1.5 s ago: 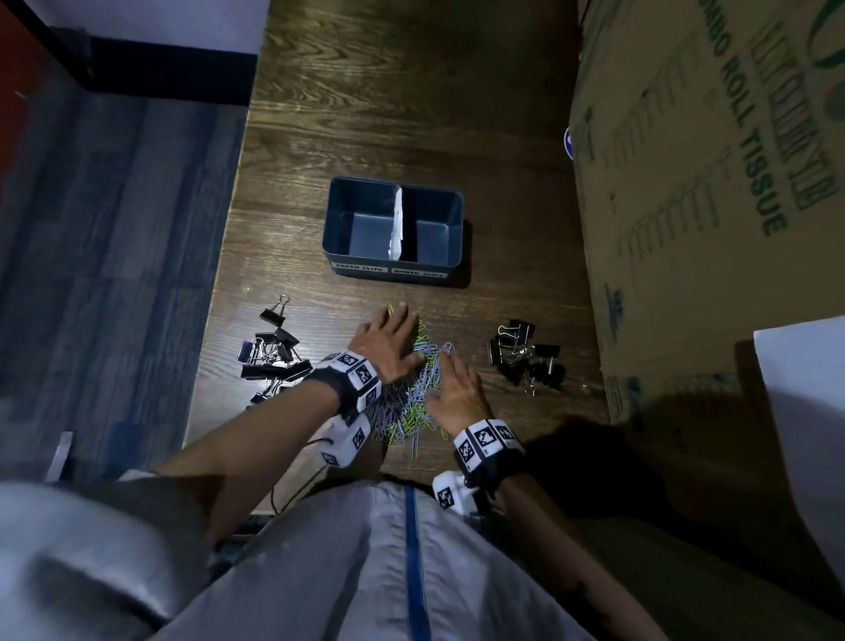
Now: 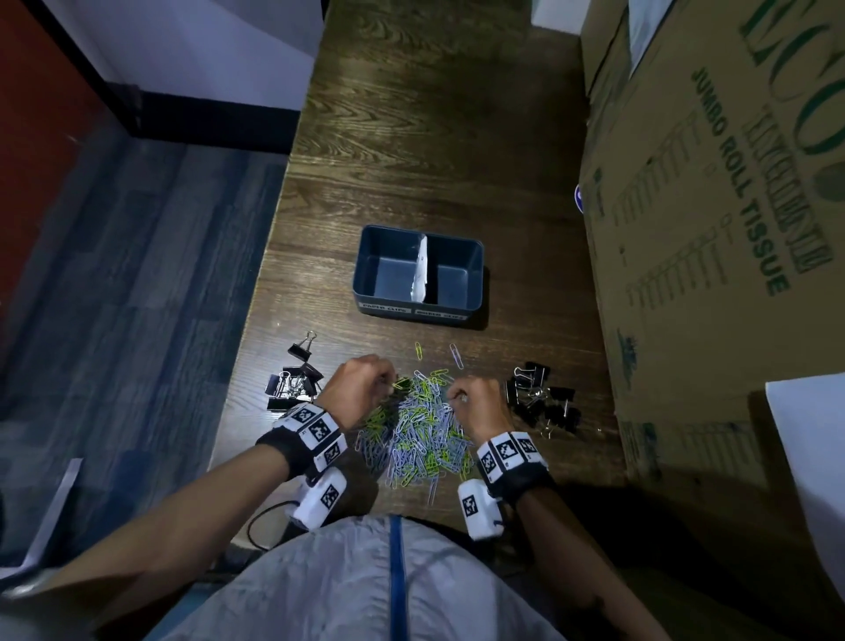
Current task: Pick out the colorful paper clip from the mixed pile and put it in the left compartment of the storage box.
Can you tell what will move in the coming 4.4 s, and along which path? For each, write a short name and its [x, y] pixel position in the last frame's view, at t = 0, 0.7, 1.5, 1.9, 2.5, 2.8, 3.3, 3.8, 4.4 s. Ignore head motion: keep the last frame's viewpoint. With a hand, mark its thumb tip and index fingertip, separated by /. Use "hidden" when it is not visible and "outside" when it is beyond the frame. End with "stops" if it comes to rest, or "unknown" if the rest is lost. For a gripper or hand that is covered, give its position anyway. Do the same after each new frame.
small bunch of paper clips: [456, 394] [408, 277] hidden hidden hidden hidden hidden hidden hidden
small bunch of paper clips: hidden hidden hidden hidden hidden [439, 339] [412, 256] hidden hidden
left hand: [386, 390]/[391, 387] [371, 307]/[375, 299] [410, 430]/[399, 377] [388, 417]/[403, 391] [396, 322]/[400, 324] [408, 254]/[405, 247] [370, 381]/[370, 367] [392, 447]/[396, 387] [384, 396]/[391, 396]
right hand: [456, 401]/[446, 399] [419, 265]/[407, 267] [454, 387]/[463, 347] [434, 417]/[426, 386] [447, 385]/[441, 372] [445, 348]/[438, 338] [413, 262]/[406, 252] [429, 435]/[407, 384] [453, 398]/[440, 413]

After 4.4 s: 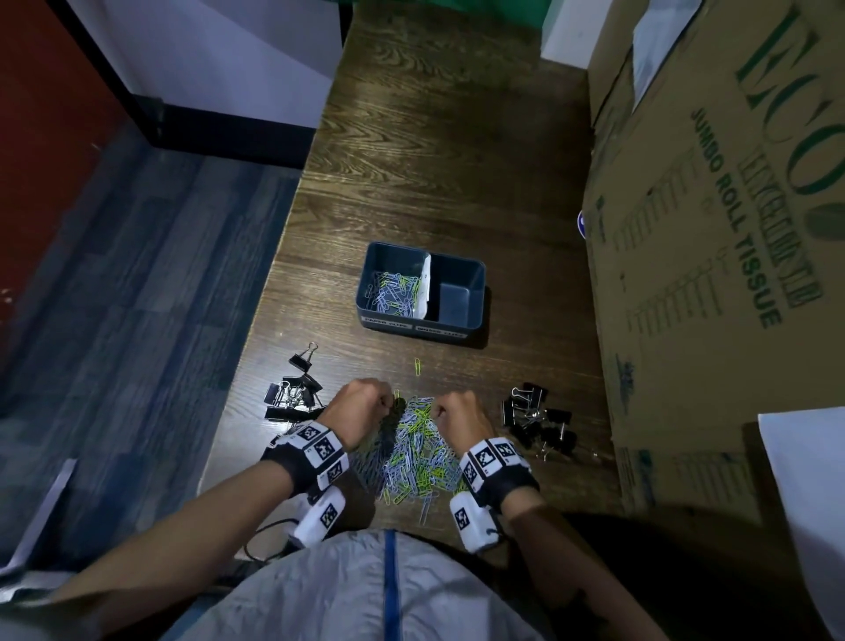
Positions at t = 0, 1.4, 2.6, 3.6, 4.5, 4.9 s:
left hand: [381, 411]/[388, 411] [382, 332]/[394, 317] [378, 420]/[387, 422] [373, 366]/[390, 355] [380, 449]/[401, 410] [380, 422]/[387, 427]
right hand: [450, 416]/[436, 430] [404, 264]/[401, 259] [430, 421]/[424, 408] [413, 287]/[415, 274] [418, 457]/[427, 409] [432, 430]/[427, 424]

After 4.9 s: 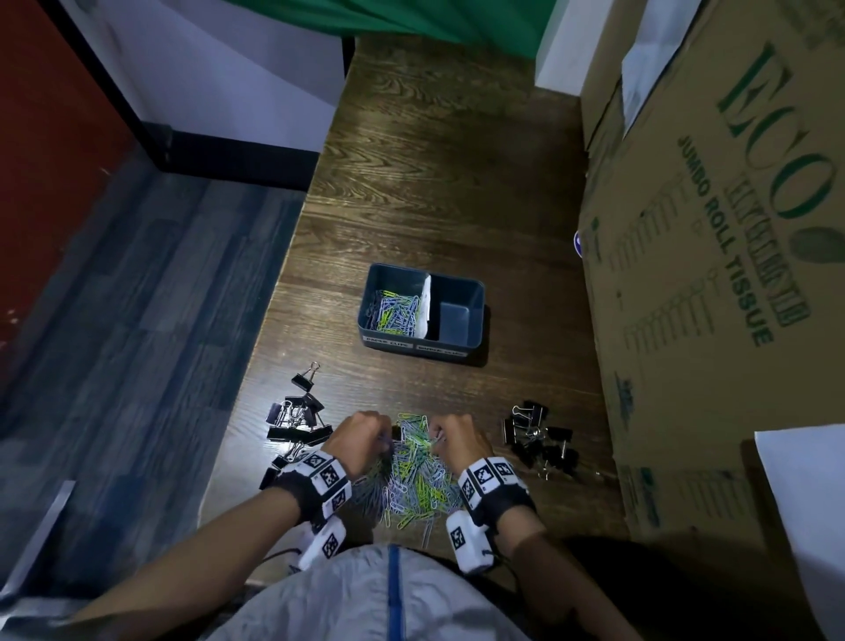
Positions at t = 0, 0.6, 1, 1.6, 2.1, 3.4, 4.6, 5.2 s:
pile of colorful paper clips: [415, 473] [415, 473] [415, 473] [415, 473] [407, 471] [409, 453] stops
small bunch of paper clips: [395, 432] [393, 303] hidden hidden hidden hidden hidden hidden
small bunch of paper clips: [433, 432] [448, 383] [423, 280] hidden hidden hidden hidden hidden
small bunch of paper clips: hidden hidden hidden hidden hidden hidden [396, 392] [385, 316]
small bunch of paper clips: hidden hidden hidden hidden hidden hidden [445, 432] [434, 328]
left hand: [381, 442]/[388, 446] [398, 307]/[396, 304] [366, 329]/[381, 322] [340, 465]/[352, 449] [353, 498]/[364, 468] [390, 483]/[384, 460] [387, 394]/[395, 389] [385, 323]/[389, 313]
right hand: [433, 449]/[429, 443] [440, 394]/[437, 388] [419, 294]/[416, 283] [443, 451]/[442, 423] [434, 516]/[442, 465] [425, 480]/[436, 461] [438, 446]/[438, 432] [432, 336]/[433, 324]

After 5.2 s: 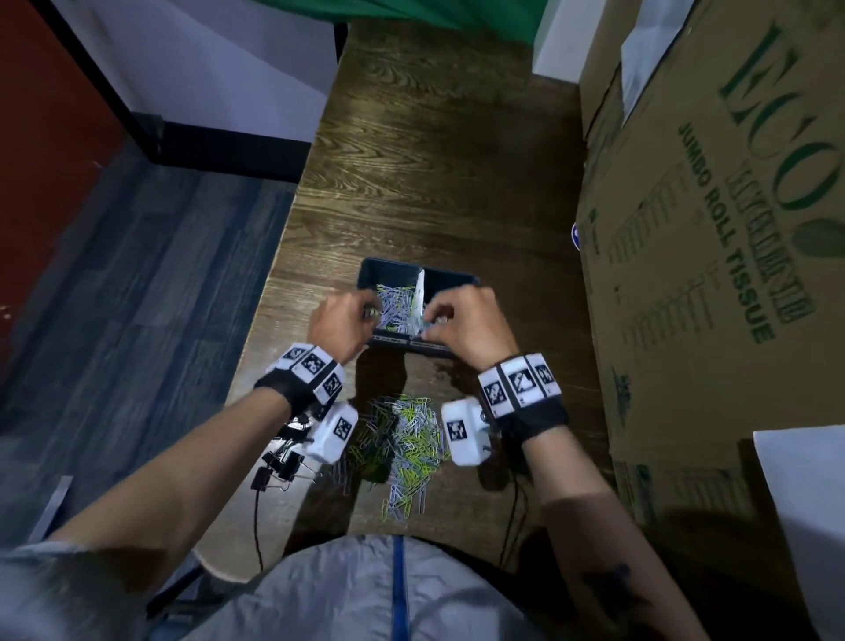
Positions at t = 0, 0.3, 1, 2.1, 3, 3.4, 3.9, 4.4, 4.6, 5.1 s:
small bunch of paper clips: [425, 325] [391, 290] hidden hidden hidden hidden hidden hidden hidden hidden
small bunch of paper clips: hidden hidden hidden hidden hidden hidden [380, 432] [383, 306] [379, 294] hidden
small bunch of paper clips: hidden hidden hidden hidden hidden hidden [423, 429] [424, 410] [420, 375] [398, 306]
left hand: [376, 319]/[380, 309] [355, 404]/[368, 398] [384, 458]/[397, 412] [403, 302]/[400, 294] [392, 435]/[380, 389] [375, 457]/[399, 415] [374, 439]/[377, 436] [388, 319]/[387, 313] [382, 309]/[387, 288] [334, 420]/[359, 407]
right hand: [423, 333]/[424, 320] [393, 292]/[396, 282] [416, 459]/[412, 410] [432, 404]/[428, 402] [428, 395]/[424, 385] [417, 467]/[414, 417] [429, 447]/[414, 423] [422, 419]/[421, 404] [417, 377]/[415, 361] [395, 294]/[394, 272]

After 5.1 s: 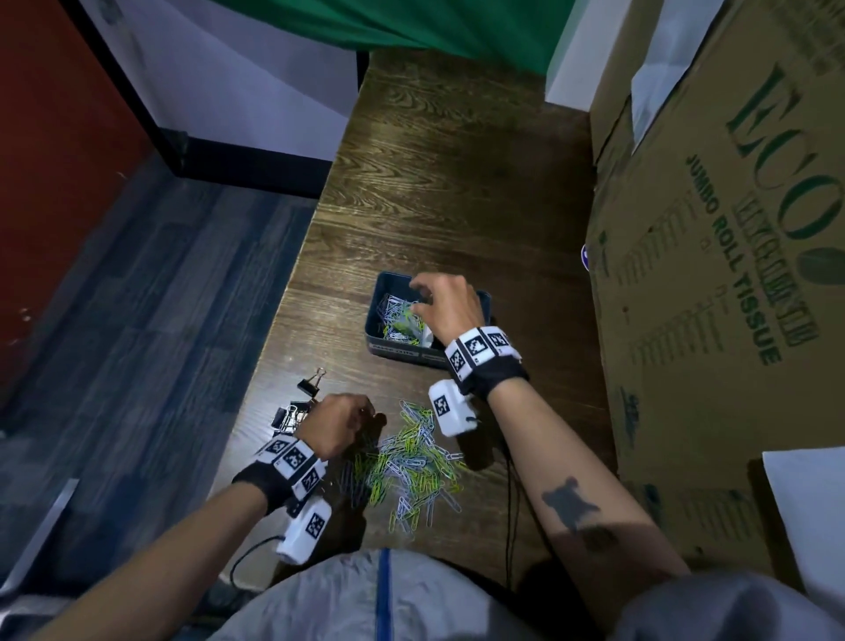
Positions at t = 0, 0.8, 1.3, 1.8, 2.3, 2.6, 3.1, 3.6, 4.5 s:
pile of colorful paper clips: [407, 467] [414, 465] [410, 461] [406, 453] [415, 453] stops
left hand: [347, 428]/[371, 417] [364, 498]/[373, 458] [328, 463]/[344, 452] [371, 507]/[373, 501] [416, 539]/[403, 439] [394, 486]/[405, 423] [383, 448]/[391, 444] [398, 366]/[404, 361] [380, 482]/[385, 424]
right hand: [411, 308]/[411, 286] [466, 488]/[458, 457] [439, 500]/[451, 491] [406, 489]/[421, 489] [417, 499]/[435, 415] [416, 489]/[416, 428] [435, 452]/[423, 438] [437, 433]/[433, 438] [435, 396]/[432, 388]

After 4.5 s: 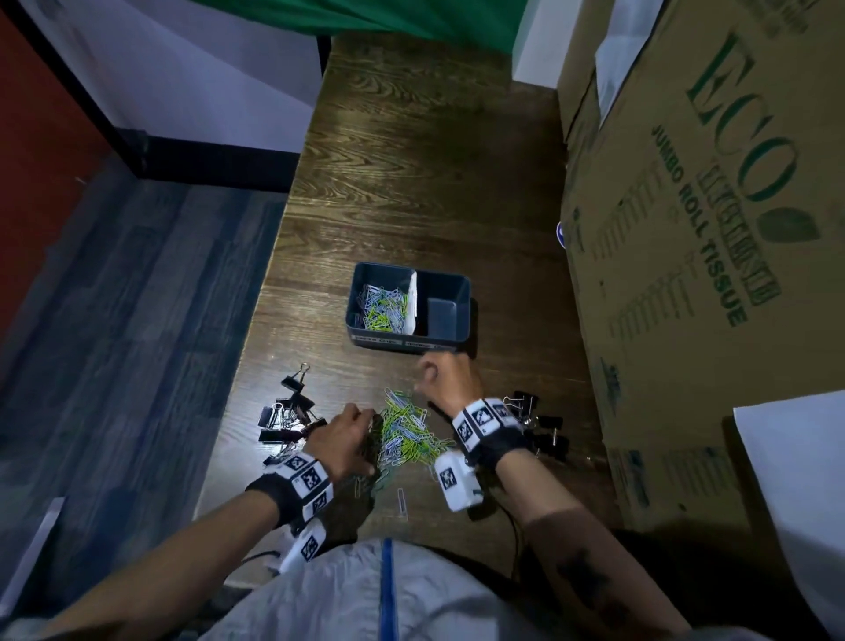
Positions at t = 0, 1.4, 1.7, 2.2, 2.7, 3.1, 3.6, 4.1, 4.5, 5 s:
pile of colorful paper clips: [403, 436] [403, 436] [403, 436] [403, 436] [403, 436] [404, 437] [406, 440] [410, 440] [407, 456] [406, 454]
small bunch of paper clips: hidden [377, 346] [390, 295] hidden hidden hidden hidden hidden hidden hidden
small bunch of paper clips: hidden [432, 425] [413, 381] [392, 296] hidden hidden hidden hidden hidden hidden
small bunch of paper clips: hidden hidden hidden hidden hidden hidden hidden hidden [395, 436] [395, 370]
small bunch of paper clips: hidden hidden hidden hidden hidden hidden hidden hidden [421, 440] [426, 421]
left hand: [373, 471]/[374, 414] [384, 355]/[383, 350] [393, 304]/[390, 285] [343, 414]/[356, 399] [349, 493]/[347, 475] [367, 489]/[368, 480] [385, 501]/[397, 403] [376, 456]/[404, 414] [384, 448]/[394, 430] [393, 370]/[392, 363]
right hand: [420, 382]/[417, 374] [434, 433]/[429, 421] [418, 389]/[412, 382] [392, 306]/[389, 286] [430, 471]/[436, 453] [402, 496]/[406, 489] [419, 488]/[420, 400] [414, 460]/[413, 420] [435, 445]/[415, 437] [425, 428]/[420, 425]

